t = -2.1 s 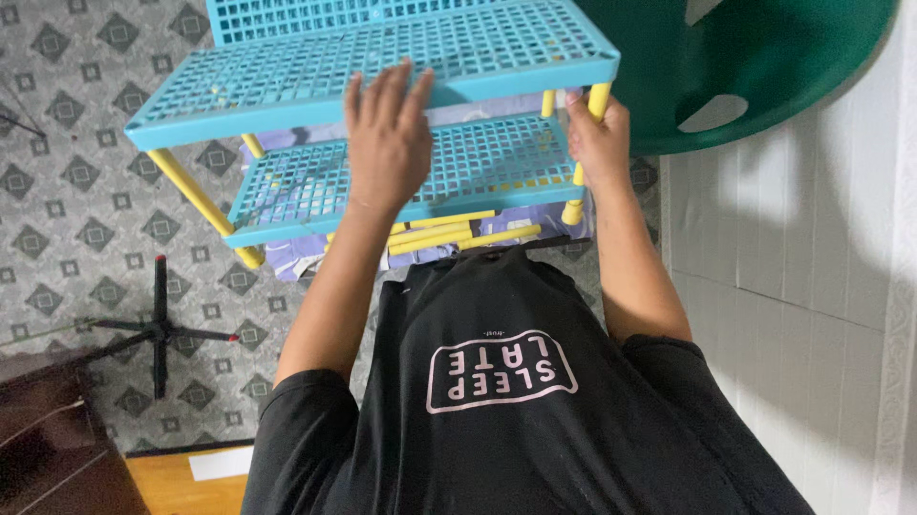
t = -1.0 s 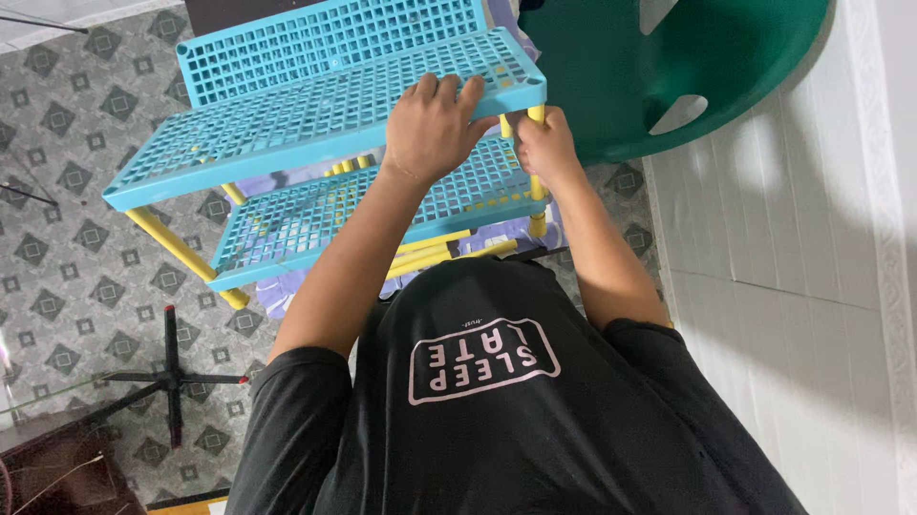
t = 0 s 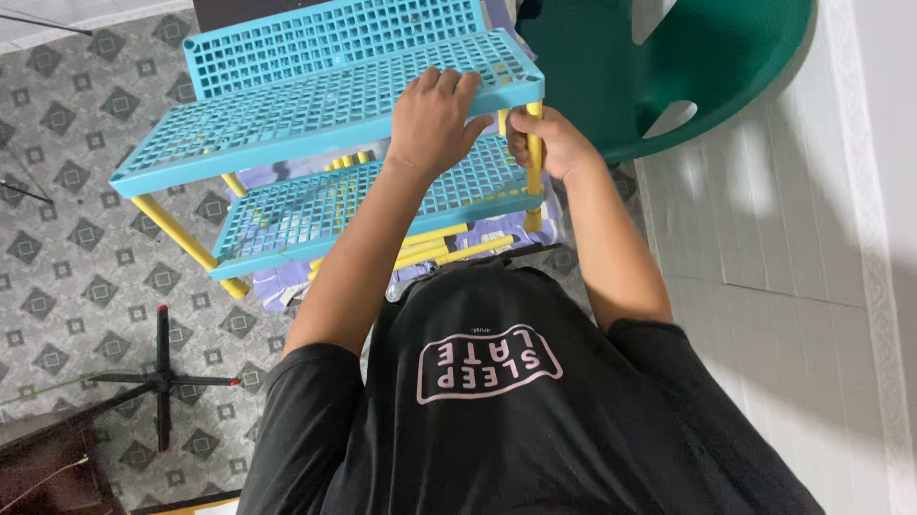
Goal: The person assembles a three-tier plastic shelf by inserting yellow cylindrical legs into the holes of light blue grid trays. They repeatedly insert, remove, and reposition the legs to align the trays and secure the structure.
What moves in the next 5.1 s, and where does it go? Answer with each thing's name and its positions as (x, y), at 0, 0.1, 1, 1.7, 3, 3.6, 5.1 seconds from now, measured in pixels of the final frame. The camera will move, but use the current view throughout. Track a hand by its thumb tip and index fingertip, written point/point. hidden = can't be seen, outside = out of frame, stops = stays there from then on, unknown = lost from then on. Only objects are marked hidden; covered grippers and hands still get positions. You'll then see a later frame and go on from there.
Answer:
light blue plastic shelf with yellow legs: (351, 157) (348, 153) (351, 154) (347, 149) (277, 195) (247, 203) (359, 153)
left hand: (487, 119)/(471, 80) (482, 121)/(473, 80) (459, 108)/(477, 63) (425, 151)/(424, 107) (191, 212)/(202, 226) (177, 231)/(173, 250) (357, 188)/(330, 123)
right hand: (509, 115)/(512, 123) (513, 123)/(514, 135) (512, 103)/(511, 127) (516, 97)/(513, 101) (198, 199)/(156, 175) (196, 198)/(162, 183) (522, 144)/(510, 155)

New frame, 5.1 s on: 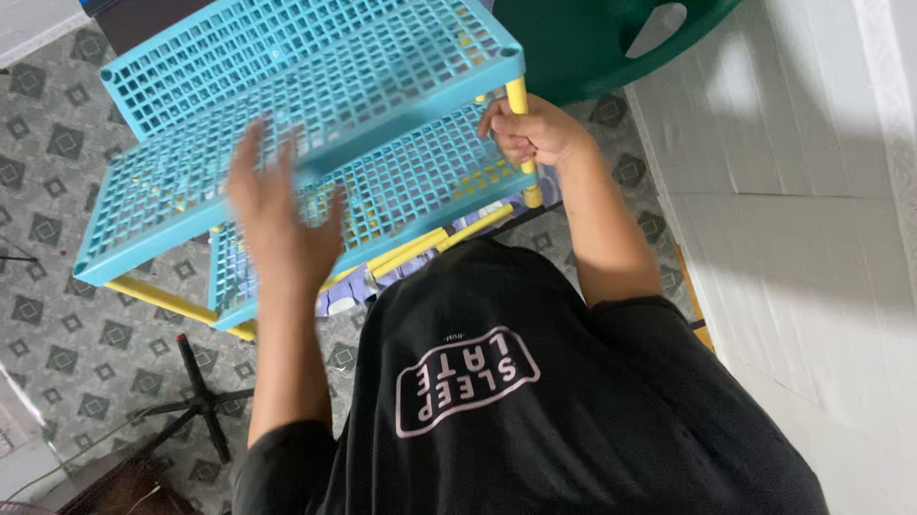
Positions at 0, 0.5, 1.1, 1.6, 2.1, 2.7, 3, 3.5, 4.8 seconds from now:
light blue plastic shelf with yellow legs: (330, 160) (329, 161) (331, 169) (312, 172) (347, 160) (256, 199) (238, 198) (237, 221) (216, 226)
left hand: (336, 200)/(292, 141) (441, 107)/(467, 50) (440, 107)/(471, 52) (436, 117)/(445, 55) (163, 305)/(94, 316) (151, 271)/(165, 269) (142, 277)/(146, 264) (150, 270)/(160, 270) (160, 278)/(165, 277)
right hand: (497, 119)/(487, 132) (488, 121)/(479, 126) (495, 104)/(484, 97) (485, 89)/(485, 84) (497, 85)/(499, 84) (290, 198)/(292, 200) (230, 320)/(200, 285) (157, 301)/(125, 291) (180, 233)/(134, 227)

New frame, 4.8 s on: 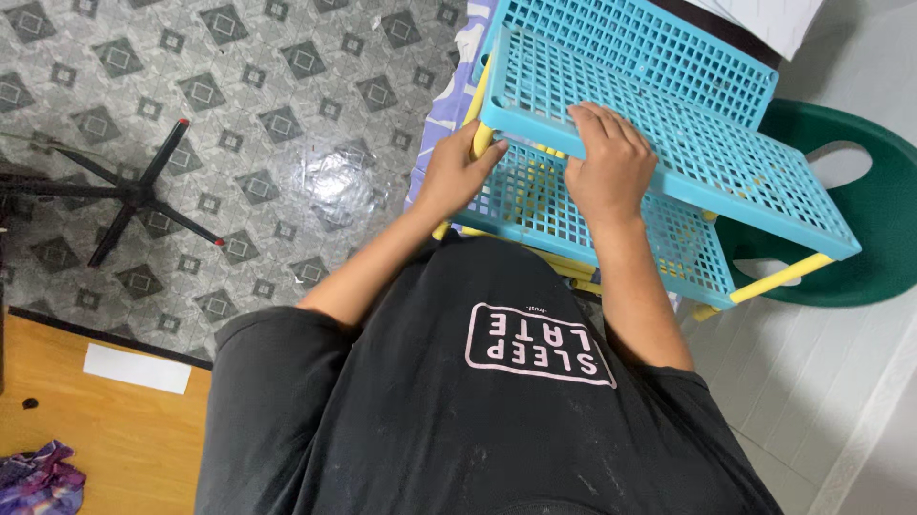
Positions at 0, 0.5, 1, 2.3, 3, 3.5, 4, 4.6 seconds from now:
light blue plastic shelf with yellow legs: (638, 179) (631, 176) (637, 172) (689, 204) (727, 231) (721, 232) (689, 202) (618, 182)
left hand: (507, 146)/(495, 143) (504, 141)/(490, 143) (502, 162)/(480, 151) (666, 212)/(670, 181) (804, 262)/(878, 252) (804, 262)/(886, 253) (817, 252)/(876, 243) (520, 151)/(510, 116)
right hand: (584, 144)/(575, 108) (579, 143)/(571, 108) (584, 139)/(573, 107) (833, 285)/(820, 274) (794, 276)/(791, 299) (806, 278)/(784, 290) (777, 265)/(765, 282) (759, 260)/(758, 269)

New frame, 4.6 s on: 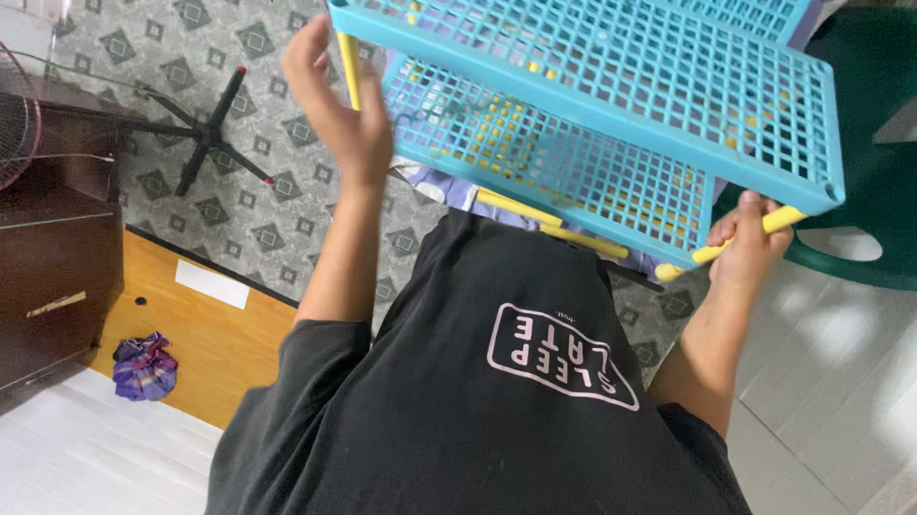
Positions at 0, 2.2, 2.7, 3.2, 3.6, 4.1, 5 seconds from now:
light blue plastic shelf with yellow legs: (573, 114) (627, 17) (593, 54) (593, 68) (590, 66) (599, 78) (593, 70)
left hand: (363, 62)/(318, 19) outside unknown
right hand: (748, 194)/(749, 206) outside (810, 195)/(862, 180) (811, 158)/(808, 158) (805, 150)/(801, 150) (801, 155)/(793, 146) (810, 134)/(802, 132)

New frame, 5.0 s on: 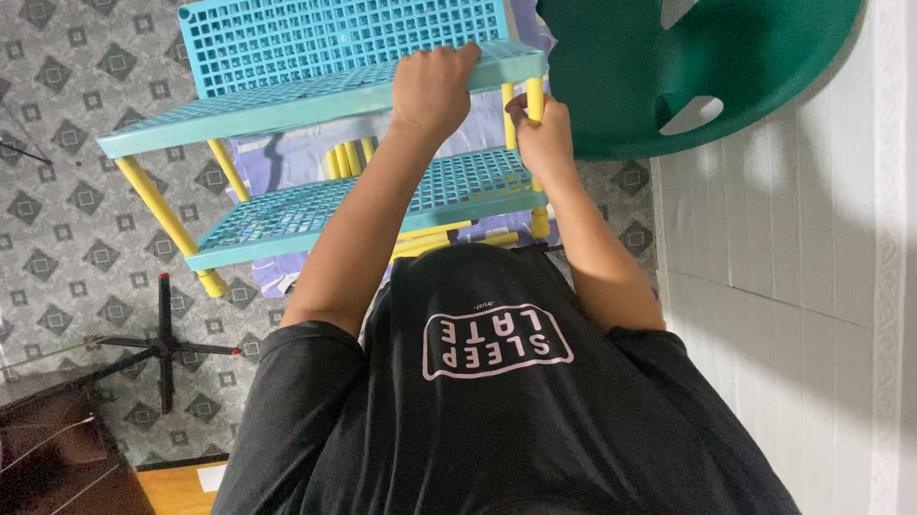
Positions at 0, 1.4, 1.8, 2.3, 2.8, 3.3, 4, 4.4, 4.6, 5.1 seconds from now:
light blue plastic shelf with yellow legs: (347, 150) (342, 153) (340, 151) (341, 150) (351, 143) (343, 169) (333, 167) (342, 167) (343, 167) (332, 154)
left hand: (452, 78)/(466, 60) (483, 89)/(470, 59) (481, 86)/(468, 57) (480, 85)/(466, 56) (409, 113)/(397, 80) (176, 260)/(145, 250) (179, 196)/(188, 199) (178, 190)/(197, 207) (174, 191)/(192, 210) (165, 190)/(183, 206)
right hand: (513, 104)/(510, 105) (525, 101)/(535, 114) (517, 89)/(516, 110) (512, 86)/(518, 92) (531, 85)/(541, 95) (443, 159)/(448, 163) (223, 142)/(238, 148) (223, 123)/(220, 136) (231, 120)/(231, 133) (222, 117)/(218, 138)

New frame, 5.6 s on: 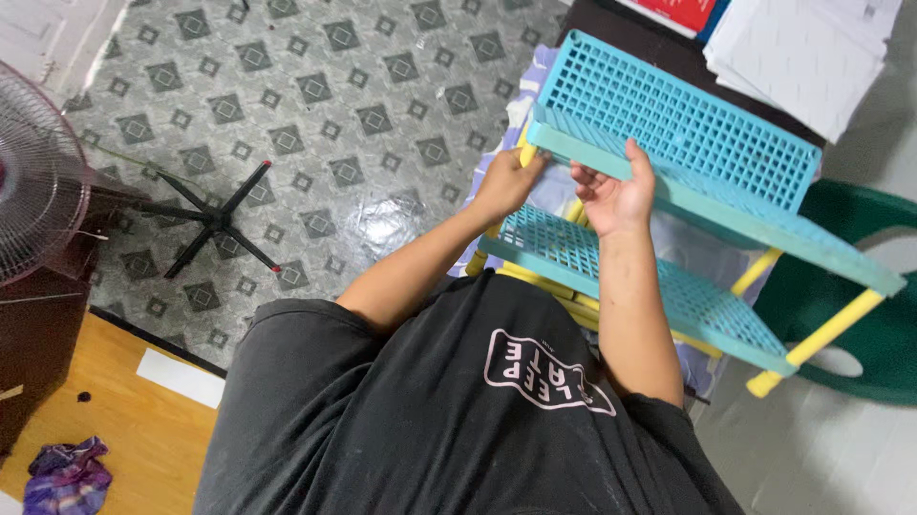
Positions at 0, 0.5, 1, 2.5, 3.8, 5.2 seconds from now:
light blue plastic shelf with yellow legs: (676, 250) (671, 260) (679, 230) (677, 232) (680, 231) (690, 231)
left hand: (544, 158)/(539, 175) (537, 168)/(517, 181) (544, 176)/(532, 193) (545, 185)/(516, 189) (551, 193)/(533, 190) (527, 161)/(520, 194)
right hand: (634, 144)/(588, 151) (625, 150)/(580, 156) (606, 137)/(563, 145) (558, 280)/(536, 237) (554, 276)/(542, 235) (630, 151)/(597, 143)

